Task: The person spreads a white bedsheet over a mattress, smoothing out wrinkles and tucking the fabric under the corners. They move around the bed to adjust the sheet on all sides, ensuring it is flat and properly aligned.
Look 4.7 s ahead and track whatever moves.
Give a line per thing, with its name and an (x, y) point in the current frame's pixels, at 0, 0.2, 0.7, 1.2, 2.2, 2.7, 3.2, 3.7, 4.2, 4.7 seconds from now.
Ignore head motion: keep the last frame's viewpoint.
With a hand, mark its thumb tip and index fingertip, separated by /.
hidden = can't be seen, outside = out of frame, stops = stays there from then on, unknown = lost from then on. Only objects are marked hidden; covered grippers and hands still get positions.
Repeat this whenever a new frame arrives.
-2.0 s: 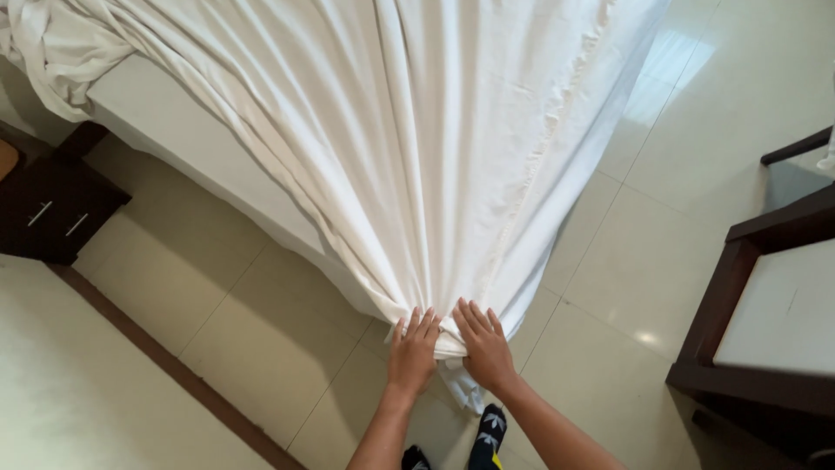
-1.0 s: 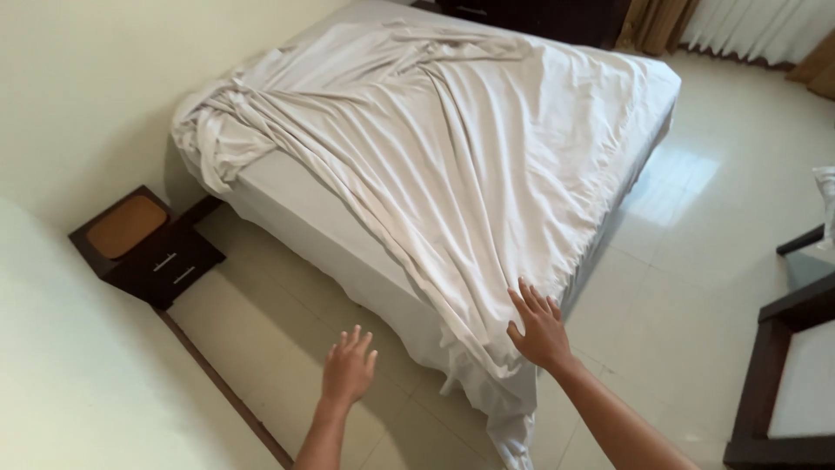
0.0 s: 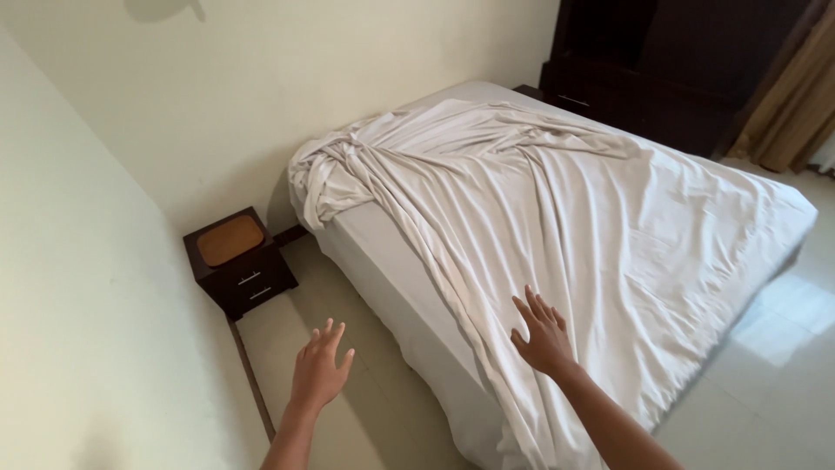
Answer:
white bedsheet: (535, 228) (535, 228) (535, 228) (535, 228) (535, 228) (535, 228) (535, 228) (535, 228) (535, 228) (429, 152)
left hand: (349, 351)/(340, 324) (345, 323)/(335, 299) (345, 288)/(335, 268) (324, 269)/(317, 251) (298, 218)/(295, 203) (310, 202)/(307, 189) (317, 186)/(315, 175) (331, 183)/(331, 174) (346, 185)/(359, 173) (361, 180)/(364, 180)
right hand: (513, 332)/(514, 298) (504, 303)/(505, 271) (480, 262)/(480, 236) (462, 251)/(463, 227) (412, 217)/(415, 197) (407, 207)/(413, 188) (403, 194)/(409, 177) (395, 188)/(401, 174) (381, 199)/(390, 185) (369, 200)/(383, 182)

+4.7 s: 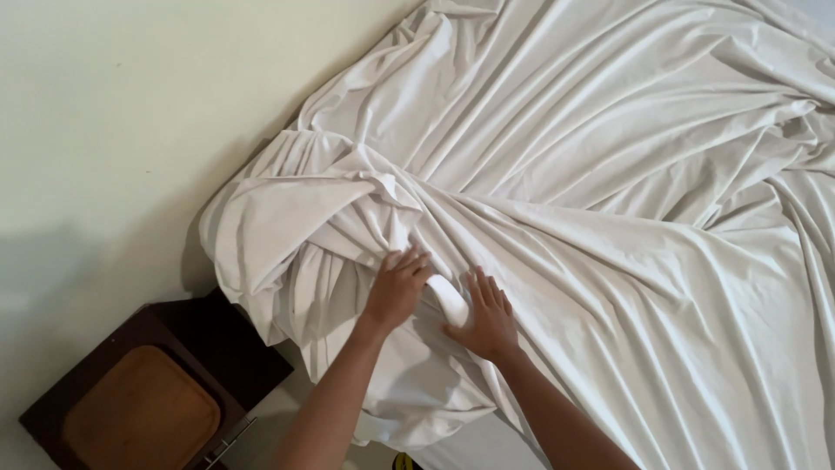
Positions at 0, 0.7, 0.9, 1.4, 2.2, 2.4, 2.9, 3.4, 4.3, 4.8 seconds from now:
white bedsheet: (607, 228) (639, 271) (654, 293) (648, 309) (643, 334) (639, 330) (650, 343) (665, 371) (750, 410) (750, 410)
left hand: (422, 277)/(428, 271) (423, 383)/(439, 341) (421, 411)/(445, 384) outside/(435, 469) outside outside outside outside outside outside
right hand: (444, 328)/(470, 272) (479, 405)/(450, 355) (484, 457)/(454, 403) outside/(463, 414) outside outside/(426, 450) outside/(431, 465) outside outside outside

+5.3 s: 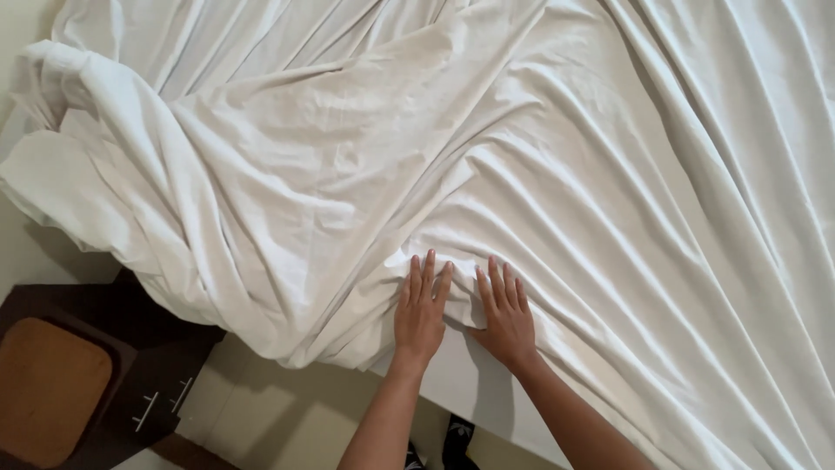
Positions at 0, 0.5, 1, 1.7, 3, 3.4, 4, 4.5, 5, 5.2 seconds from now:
white bedsheet: (502, 163) (488, 167) (492, 178) (500, 232) (605, 280) (623, 268) (632, 268) (643, 279) (689, 315) (720, 329)
left hand: (427, 305)/(448, 261) (453, 294)/(456, 262) (464, 296)/(462, 266) (436, 342)/(452, 308) (564, 417)/(573, 364) (556, 369)/(564, 332) (569, 369)/(566, 331) (566, 382)/(578, 346) (553, 467)/(574, 431) outside/(551, 467)
right hand: (465, 332)/(477, 267) (492, 299)/(486, 259) (484, 298)/(492, 259) (490, 346)/(473, 302) (596, 396)/(614, 353) (611, 387)/(617, 343) (610, 380)/(611, 342) (625, 400)/(619, 357) outside/(613, 445) outside

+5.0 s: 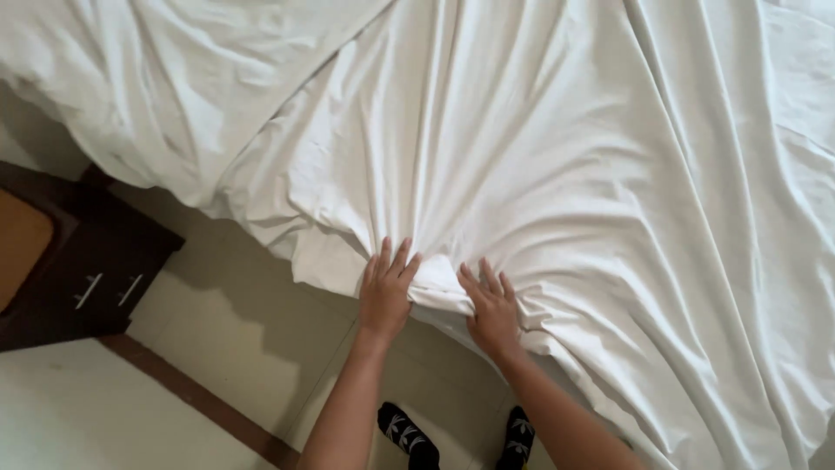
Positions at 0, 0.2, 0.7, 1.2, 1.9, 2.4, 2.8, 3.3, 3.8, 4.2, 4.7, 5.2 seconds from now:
white bedsheet: (509, 137) (517, 132) (514, 16) stops
left hand: (399, 284)/(419, 253) (378, 315)/(395, 281) (373, 395)/(358, 351) outside/(266, 440) unknown
right hand: (478, 311)/(459, 274) (465, 334)/(436, 306) (483, 380)/(481, 332) (670, 385)/(662, 299) outside unknown

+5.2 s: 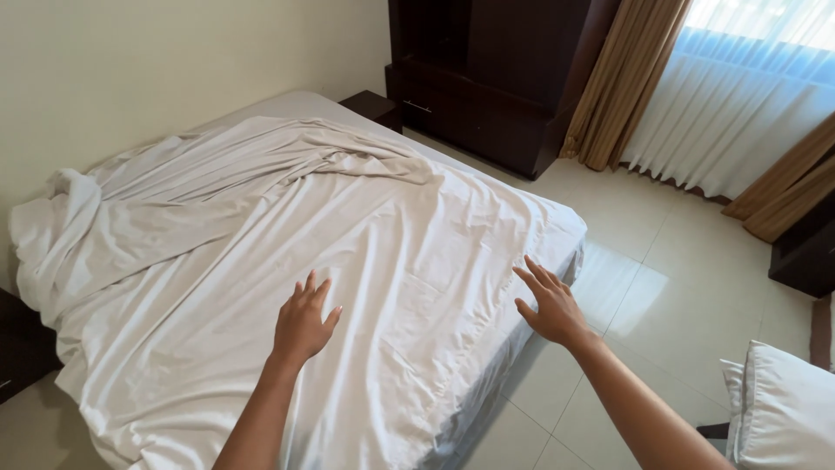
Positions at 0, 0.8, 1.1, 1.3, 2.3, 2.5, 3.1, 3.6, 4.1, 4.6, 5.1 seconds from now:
left hand: (339, 310)/(328, 280) (426, 263)/(409, 240) (442, 246)/(425, 227) (462, 231)/(446, 214) (481, 194)/(465, 183) (485, 187)/(468, 177) (497, 170)/(480, 163) (489, 162)/(472, 156) (478, 146)/(462, 141) (464, 133)/(449, 129) (452, 127)/(438, 124)
right hand: (518, 301)/(515, 268) (576, 239)/(569, 213) (595, 224)/(588, 199) (607, 203)/(601, 181) (591, 152)/(584, 135) (586, 145)/(578, 129) (576, 126)/(566, 112) (556, 114)/(545, 101) (518, 99)/(507, 89) (488, 90)/(477, 81) (470, 81)/(459, 73)

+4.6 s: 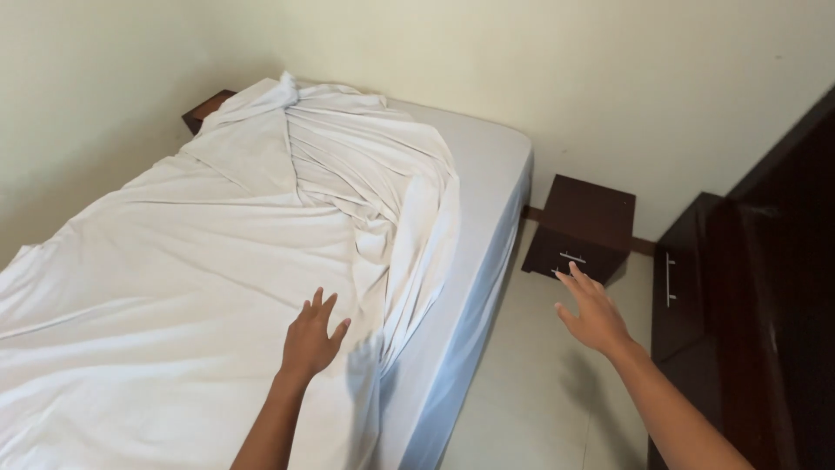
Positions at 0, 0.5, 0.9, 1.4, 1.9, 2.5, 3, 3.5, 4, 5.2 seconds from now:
white bedsheet: (215, 274) (215, 274) (215, 274) (215, 274) (215, 274) (215, 274) (215, 274) (215, 274) (215, 274) (388, 150)
left hand: (346, 323)/(332, 295) (382, 298)/(365, 275) (399, 258)/(383, 239) (422, 215)/(406, 201) (437, 188)/(419, 178) (439, 176)/(421, 168) (426, 167)/(409, 161) (430, 165)/(415, 162) (454, 169)/(438, 168) (478, 185)/(463, 178)
right hand: (558, 306)/(559, 273) (571, 262)/(569, 234) (562, 223)/(559, 199) (560, 175)/(555, 155) (551, 145)/(545, 128) (530, 125)/(522, 112) (501, 117)/(493, 106) (481, 127)/(471, 119) (475, 142)/(463, 135) (474, 162)/(460, 160)

